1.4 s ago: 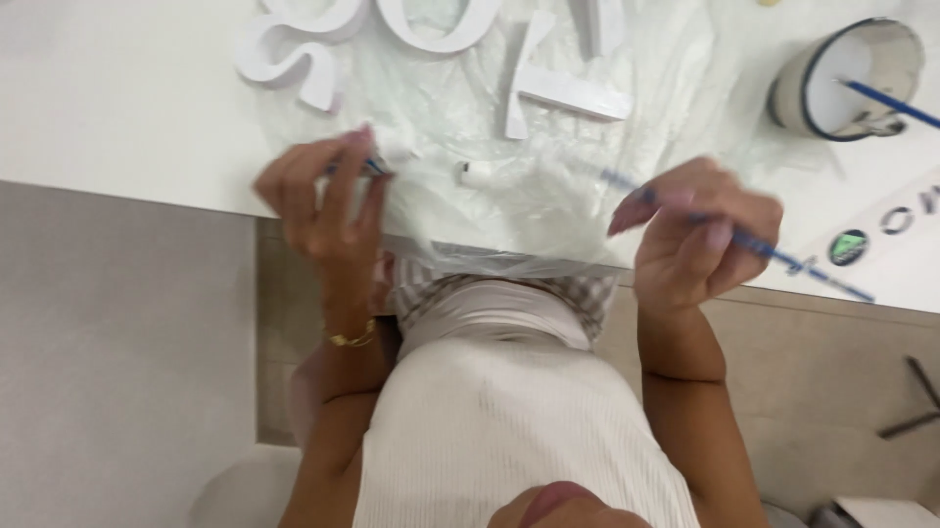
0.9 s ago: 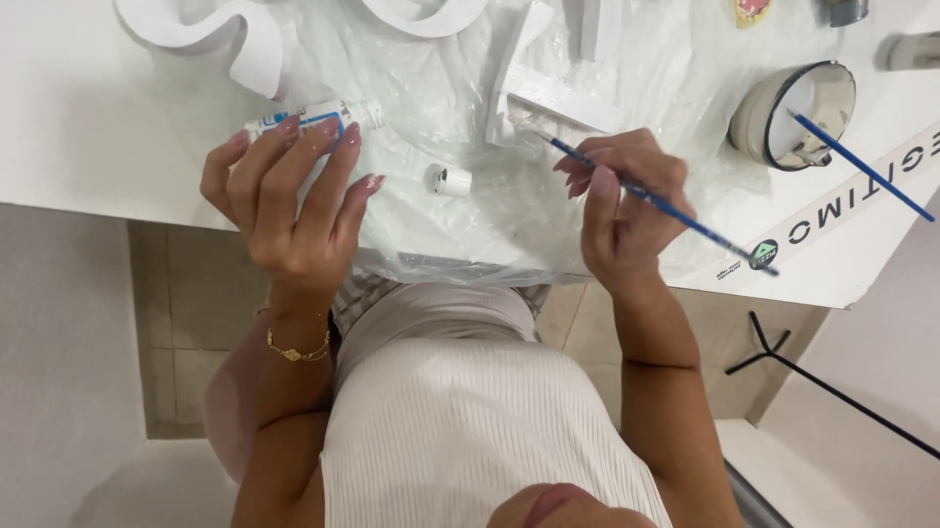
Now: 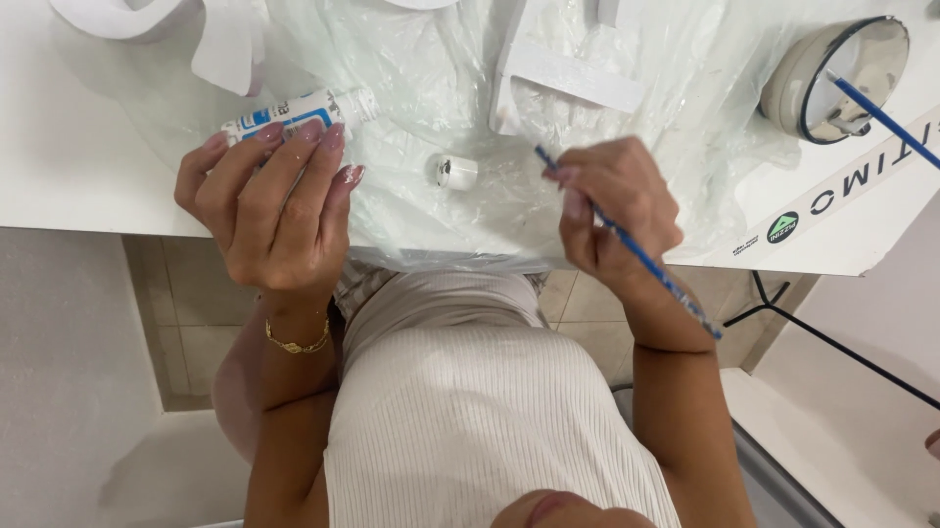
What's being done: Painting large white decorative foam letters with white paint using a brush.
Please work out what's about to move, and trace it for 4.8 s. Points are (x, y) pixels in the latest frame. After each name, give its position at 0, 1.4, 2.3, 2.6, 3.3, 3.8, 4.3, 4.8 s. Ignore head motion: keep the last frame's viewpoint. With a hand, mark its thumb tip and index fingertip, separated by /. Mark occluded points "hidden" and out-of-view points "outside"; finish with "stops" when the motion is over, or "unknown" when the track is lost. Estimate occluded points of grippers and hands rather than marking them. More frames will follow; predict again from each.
blue paint-flecked paintbrush: (617, 232) (613, 237) (692, 177) (689, 173) (705, 167) (708, 152) (696, 137) (693, 119)
right hand: (586, 175)/(573, 180) (587, 195)/(573, 195) (653, 151)/(636, 148) (644, 145)/(627, 148) (650, 136)/(636, 136) (651, 120)/(637, 123) (653, 104)/(634, 108) (655, 92)/(638, 92)

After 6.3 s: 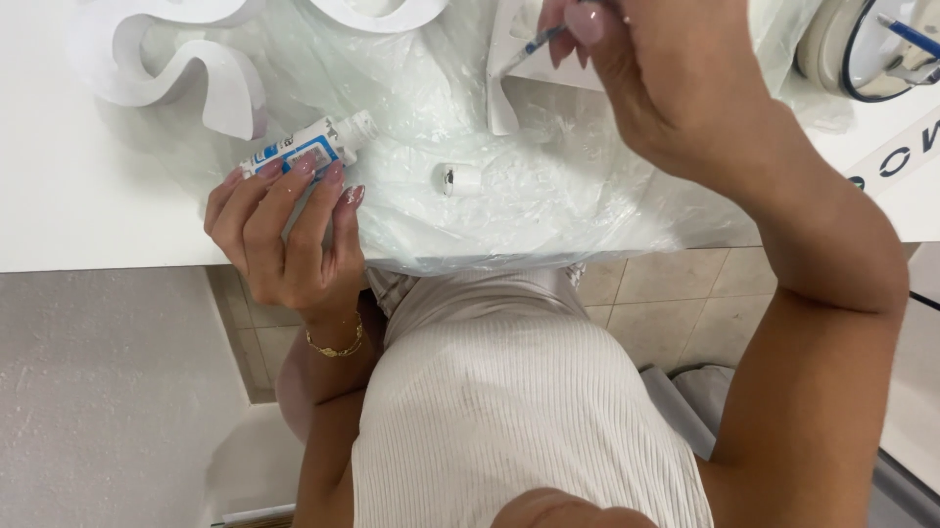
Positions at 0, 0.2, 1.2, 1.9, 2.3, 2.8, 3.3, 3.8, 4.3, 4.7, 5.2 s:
blue paint-flecked paintbrush: (566, 26) (607, 45) hidden (617, 198) (643, 187) (600, 202) (579, 216) (557, 210) (595, 220) (599, 207) (701, 231)
right hand: outside/(554, 30) (581, 60)/(560, 76) unknown

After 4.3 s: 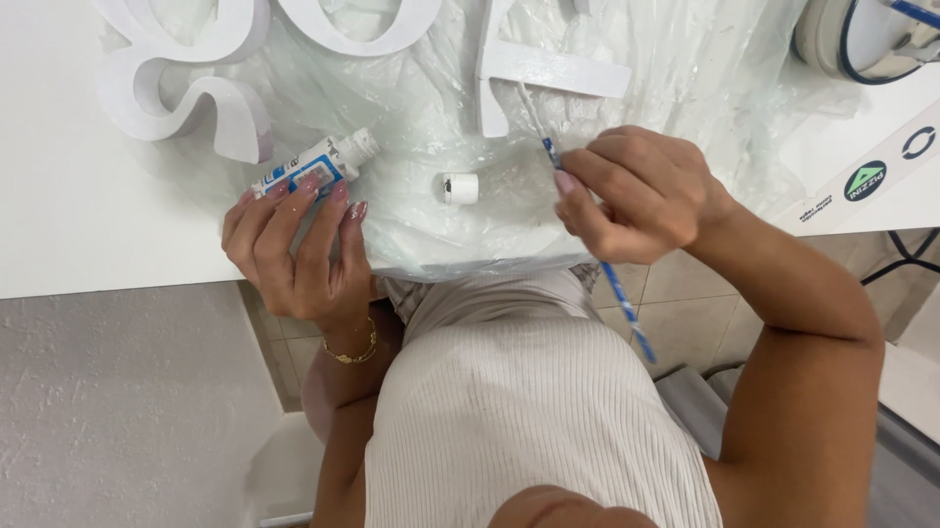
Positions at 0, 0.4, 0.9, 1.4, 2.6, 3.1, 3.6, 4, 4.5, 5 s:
blue paint-flecked paintbrush: (586, 220) (589, 206) (700, 225) outside (883, 226) (889, 225) (905, 237) (791, 255) (926, 307) hidden
small white paint bottle with blue label: (316, 167) (315, 166) (316, 169) (315, 184) (315, 194) stops
white foam letter R: hidden hidden hidden hidden hidden hidden (608, 92) (606, 200) (612, 246) (603, 261)
left hand: (354, 193)/(342, 191) (348, 191)/(344, 191) (340, 196)/(339, 196) (319, 215)/(316, 220) unknown
right hand: (569, 191)/(554, 188) (577, 176)/(560, 168) (705, 169)/(680, 177) outside (870, 245)/(884, 221) (879, 247)/(891, 220) (881, 269)/(904, 247) (773, 300)/(784, 273) outside/(936, 288) (926, 124)/(895, 147)

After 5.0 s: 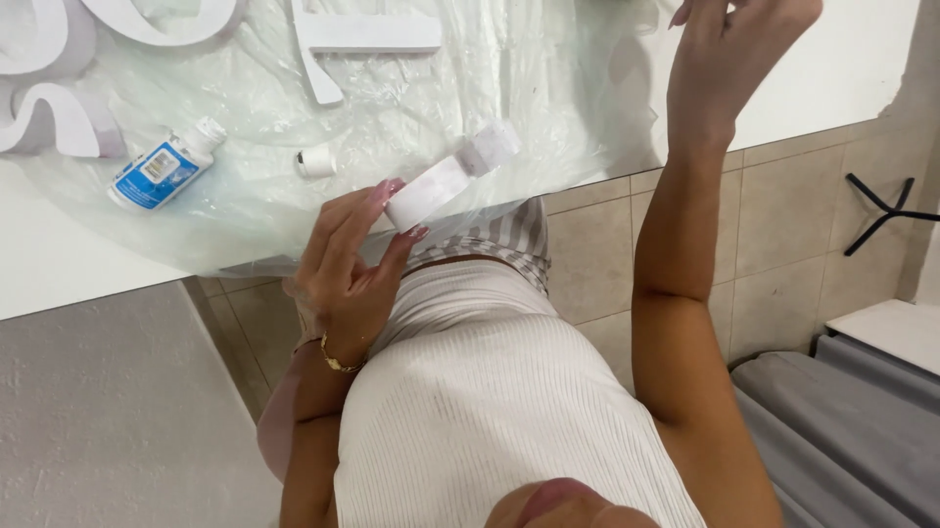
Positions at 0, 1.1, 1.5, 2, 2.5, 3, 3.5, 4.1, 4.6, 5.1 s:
blue paint-flecked paintbrush: hidden (632, 175) (636, 181) (658, 171) (629, 196) (618, 200) (642, 183) (548, 221) stops
white foam letter R: (448, 176) (476, 142) stops
left hand: (414, 218)/(383, 194) (451, 183)/(446, 168) (448, 184)/(446, 172) (449, 187)/(449, 174) (450, 191)/(449, 176) (452, 189)/(452, 176) (443, 173)/(443, 169) (452, 187)/(450, 176) stops
right hand: (719, 1)/(701, 28) (653, 187)/(626, 165) (646, 185)/(619, 167) (669, 171)/(631, 155) (626, 190)/(592, 168) (621, 201)/(588, 179) (653, 172)/(610, 159) (545, 238)/(526, 201) (547, 255)/(534, 199) (556, 272)/(535, 208)

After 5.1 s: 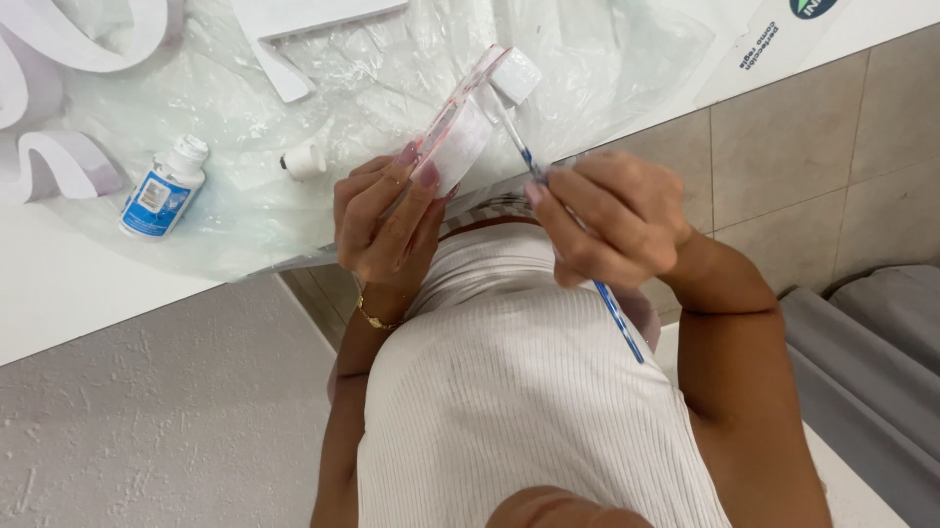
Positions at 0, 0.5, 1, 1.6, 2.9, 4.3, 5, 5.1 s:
blue paint-flecked paintbrush: (562, 220) (568, 220) (697, 168) (624, 247) (718, 26) (797, 106) (658, 141) (580, 158)
white foam letter R: (472, 120) (473, 121) (475, 115) (474, 110) (473, 121) (447, 124) (442, 103) (442, 103)
left hand: (449, 179)/(440, 174) (449, 180)/(439, 172) (440, 174)/(432, 171) (441, 160)/(430, 170) (440, 180)/(431, 173) (423, 184)/(368, 174) (176, 202)/(96, 192) (181, 201)/(107, 185)
right hand: (565, 278)/(539, 200) (573, 277)/(545, 204) (631, 159)/(602, 144) (561, 189)/(562, 171) (720, 12)/(666, 34) (769, 93)/(764, 97) (685, 147)/(636, 138) (623, 153)/(569, 151)

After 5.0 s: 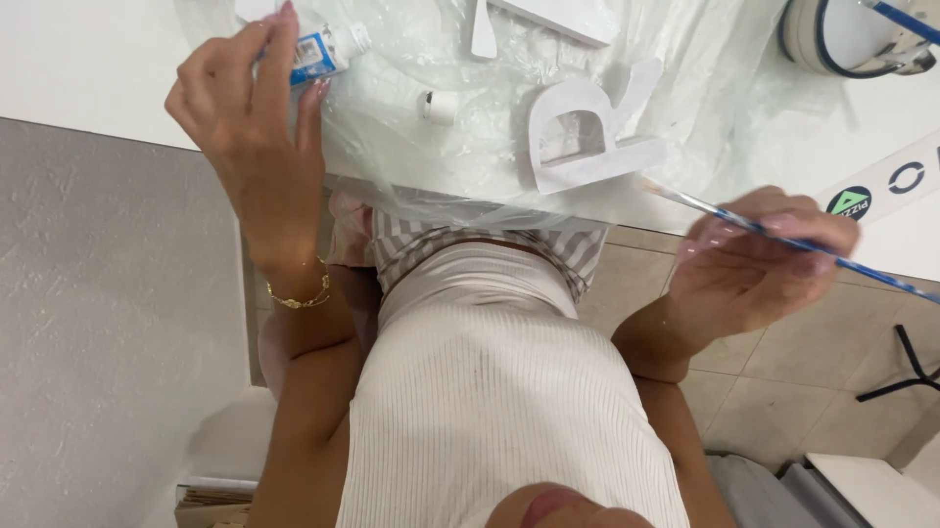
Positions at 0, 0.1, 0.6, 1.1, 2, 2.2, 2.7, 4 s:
blue paint-flecked paintbrush: (790, 239) (732, 221) (605, 252) (580, 261) (848, 288) (739, 224) (748, 245) (846, 312)
small white paint bottle with blue label: (316, 56) (310, 54) (371, 123) (394, 126) (334, 73) (325, 73) stops
white foam letter R: (595, 129) (595, 129) (595, 129) (595, 129) (595, 129) (595, 129) (627, 157) (621, 107)
left hand: (326, 68)/(288, 14) (318, 70)/(298, 14) (384, 129)/(362, 111) (408, 131)/(387, 118) (358, 112)/(339, 79) (508, 187)/(494, 152) (557, 222)/(538, 155) (547, 151)/(536, 131)
right hand: (812, 252)/(770, 230) (774, 232)/(723, 213) (588, 245)/(566, 219) (544, 239)/(544, 223) (791, 296)/(862, 343) (696, 283)/(702, 253) (669, 257)/(694, 251) (846, 323)/(873, 313)

